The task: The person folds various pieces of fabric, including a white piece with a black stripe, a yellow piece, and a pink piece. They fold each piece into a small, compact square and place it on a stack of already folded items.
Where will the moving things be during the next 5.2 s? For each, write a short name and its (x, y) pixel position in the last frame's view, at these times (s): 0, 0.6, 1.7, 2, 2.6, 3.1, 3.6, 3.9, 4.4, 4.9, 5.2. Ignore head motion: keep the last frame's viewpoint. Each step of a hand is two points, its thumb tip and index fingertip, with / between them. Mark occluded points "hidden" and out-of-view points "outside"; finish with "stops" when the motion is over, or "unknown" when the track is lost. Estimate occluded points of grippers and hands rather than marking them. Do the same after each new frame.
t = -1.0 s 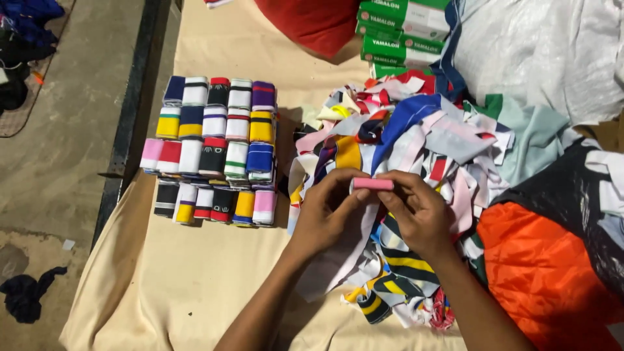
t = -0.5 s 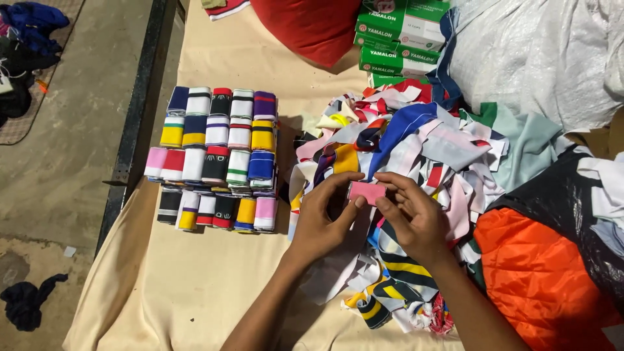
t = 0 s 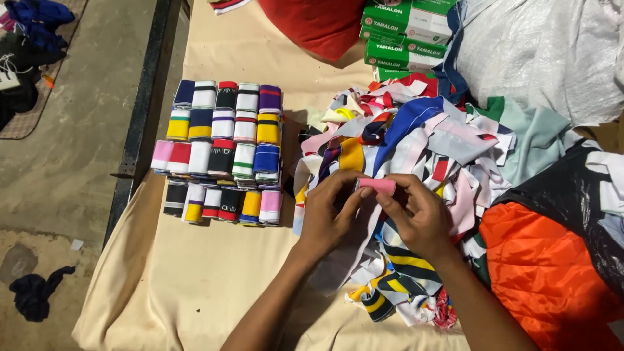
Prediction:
left hand: (368, 190)/(368, 179) (369, 197)/(369, 181) (372, 194)/(371, 178) (375, 199)/(372, 186) (378, 203)/(377, 180) (371, 194)/(368, 176) (369, 195)/(374, 184) (367, 196)/(376, 182) (372, 198)/(374, 168) (372, 197)/(374, 182) (364, 195)/(374, 179)
right hand: (385, 200)/(383, 187) (388, 195)/(384, 183) (384, 194)/(380, 178) (385, 194)/(378, 182) (384, 198)/(378, 185) (382, 198)/(383, 173) (381, 204)/(380, 189) (380, 202)/(382, 185) (384, 203)/(376, 185) (381, 195)/(380, 181) (380, 198)/(380, 179)

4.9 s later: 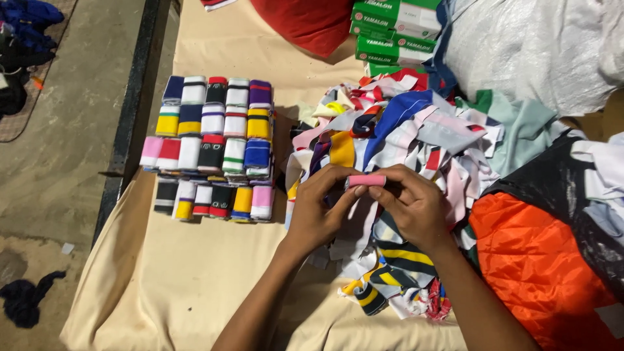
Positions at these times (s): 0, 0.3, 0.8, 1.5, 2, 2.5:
left hand: (362, 190)/(363, 175) (355, 188)/(364, 172) (365, 190)/(361, 161) (361, 192)/(358, 158) (357, 186)/(362, 171) (356, 191)/(362, 171)
right hand: (371, 189)/(371, 174) (370, 191)/(370, 172) (374, 189)/(371, 167) (374, 187)/(380, 161) (372, 188)/(374, 170) (368, 194)/(370, 176)

